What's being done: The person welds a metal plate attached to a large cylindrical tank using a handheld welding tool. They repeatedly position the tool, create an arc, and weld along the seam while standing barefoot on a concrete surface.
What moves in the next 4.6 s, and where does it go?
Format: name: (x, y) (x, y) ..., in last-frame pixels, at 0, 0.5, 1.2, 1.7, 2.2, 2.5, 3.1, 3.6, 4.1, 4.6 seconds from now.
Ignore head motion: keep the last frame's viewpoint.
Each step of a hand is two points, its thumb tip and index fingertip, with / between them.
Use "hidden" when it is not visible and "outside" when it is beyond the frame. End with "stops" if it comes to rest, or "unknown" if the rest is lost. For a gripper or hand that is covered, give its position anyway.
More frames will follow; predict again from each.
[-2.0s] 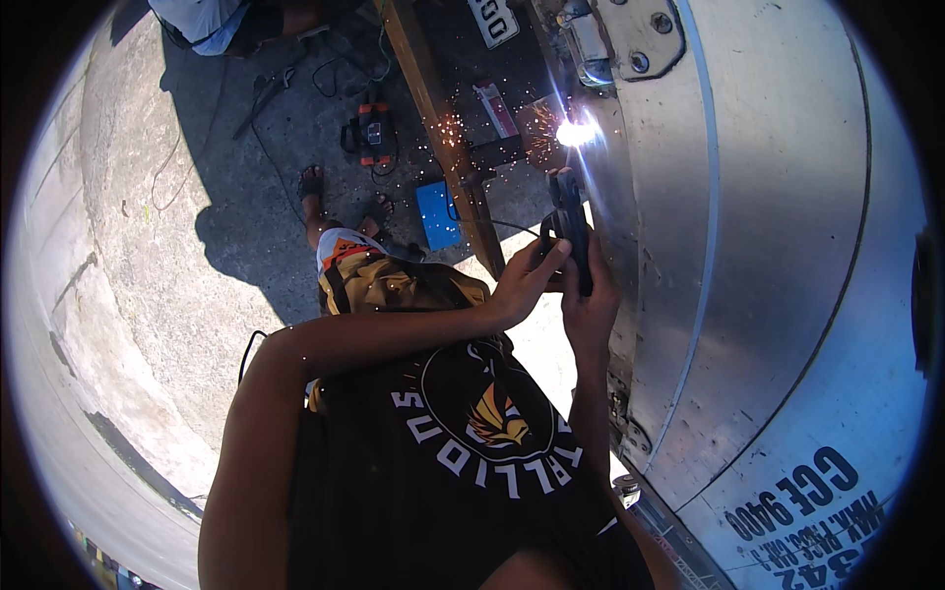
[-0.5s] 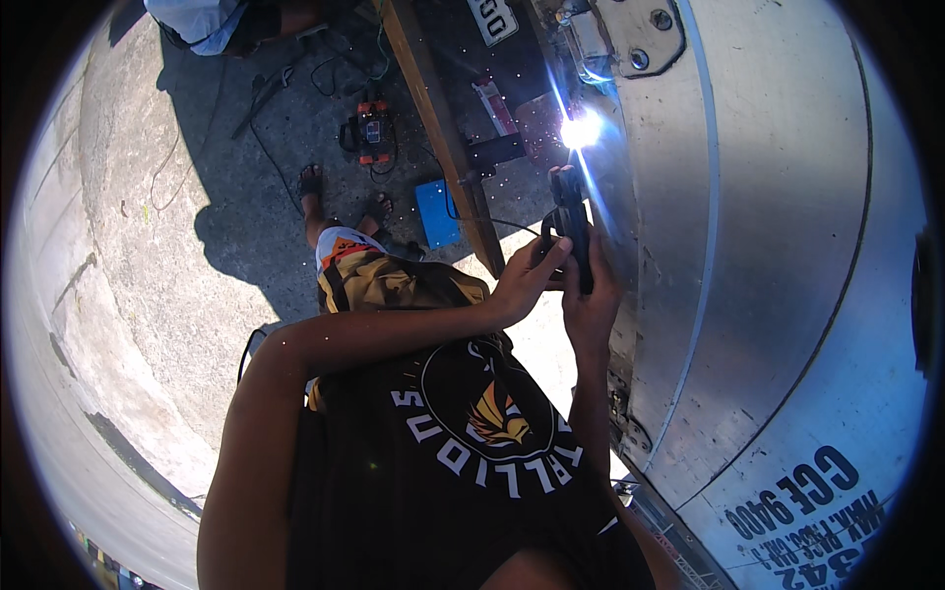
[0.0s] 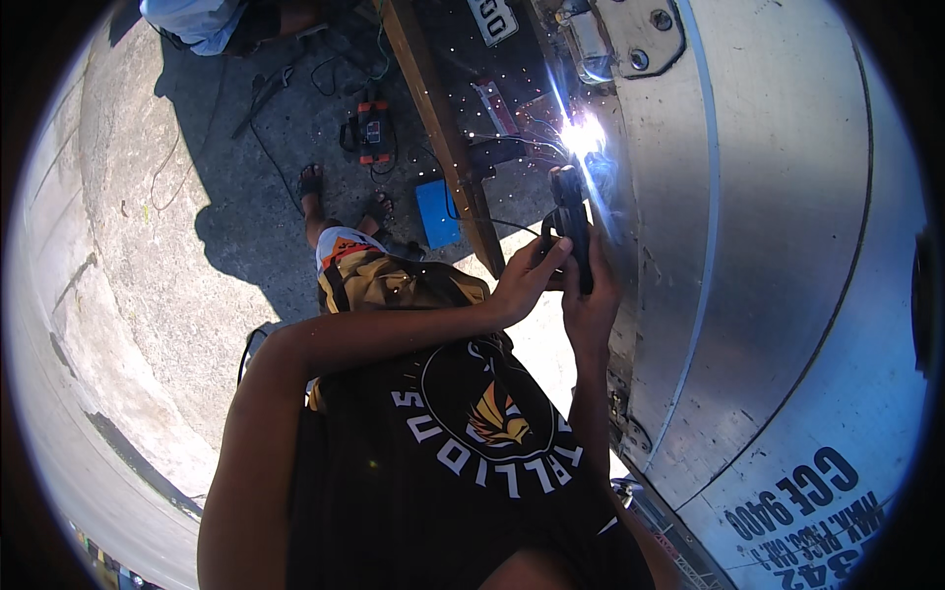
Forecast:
black welding electrode holder with rod: (573, 217) (522, 203) (417, 137) (409, 151) (475, 203) (485, 190) (510, 152) (508, 147) stops
left hand: (562, 239)/(574, 246) (517, 225)/(530, 239) (435, 168)/(443, 190) (395, 162)/(394, 179) (434, 215)/(429, 214) (444, 187)/(438, 187) (480, 140)/(471, 139) (479, 134)/(460, 135) stops
right hand: (572, 256)/(589, 222) (522, 246)/(544, 208) (441, 186)/(471, 147) (397, 176)/(423, 170) (434, 222)/(446, 213) (452, 202)/(456, 183) (472, 135)/(487, 147) (470, 127)/(484, 141) stops

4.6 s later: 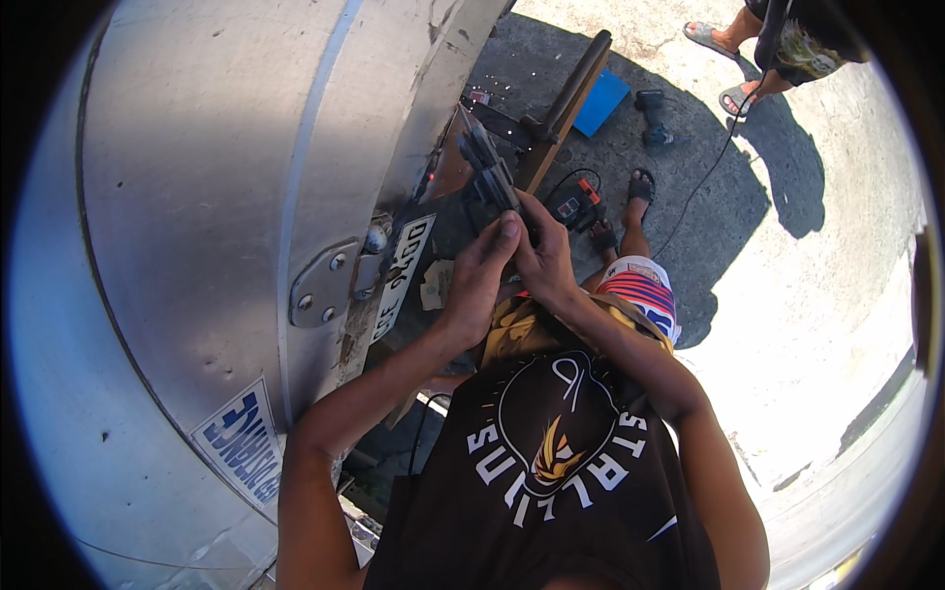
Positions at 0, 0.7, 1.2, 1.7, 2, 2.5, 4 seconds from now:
left hand: (507, 225)/(522, 218) (526, 235)/(533, 226) (514, 232)/(523, 215) stops
right hand: (507, 217)/(509, 190) (528, 206)/(509, 194) (516, 209)/(508, 191) (511, 208)/(504, 190) (511, 209)/(502, 194) (513, 216)/(510, 197) (503, 214)/(506, 194)

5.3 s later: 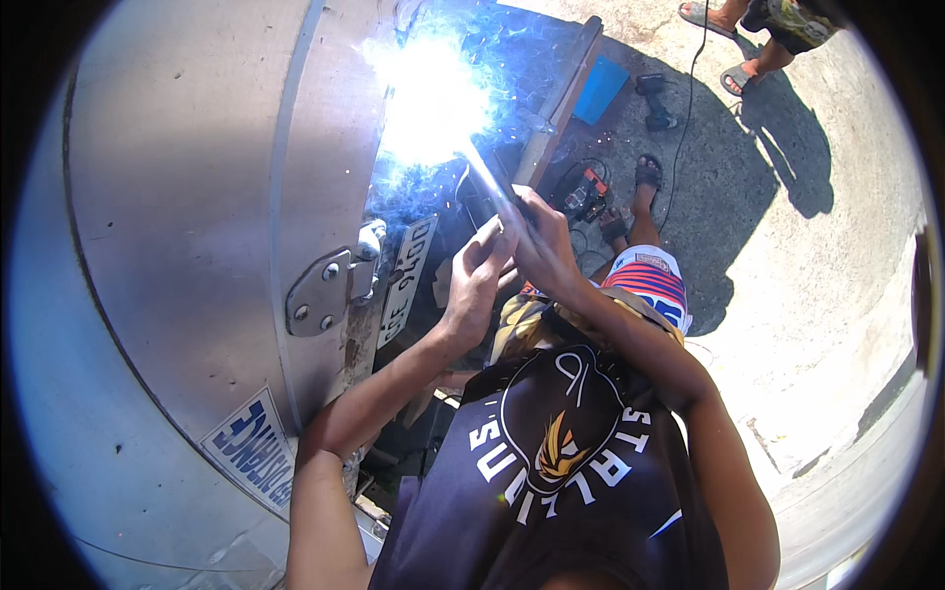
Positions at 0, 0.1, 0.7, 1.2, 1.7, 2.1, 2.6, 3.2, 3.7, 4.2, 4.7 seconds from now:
black welding electrode holder with rod: (486, 171) (503, 159) (488, 171) (489, 165) (483, 166) (498, 163) (497, 171) (483, 167) (478, 166) (505, 165) (493, 163)
left hand: (506, 227)/(515, 217) (514, 229)/(521, 217) (484, 217)/(514, 217) (494, 217)/(512, 216) (490, 216)/(510, 216) (500, 228)/(517, 230) (512, 232)/(528, 227) (496, 222)/(514, 215) (494, 220)/(510, 215) (512, 232)/(522, 239) (511, 228)/(516, 226)
right hand: (502, 208)/(504, 190) (519, 204)/(521, 186) (515, 217)/(506, 193) (512, 209)/(505, 183) (505, 211)/(503, 182) (526, 199)/(495, 193) (526, 209)/(508, 188) (504, 216)/(510, 180) (499, 215)/(505, 180) (537, 194)/(503, 206) (519, 199)/(493, 194)

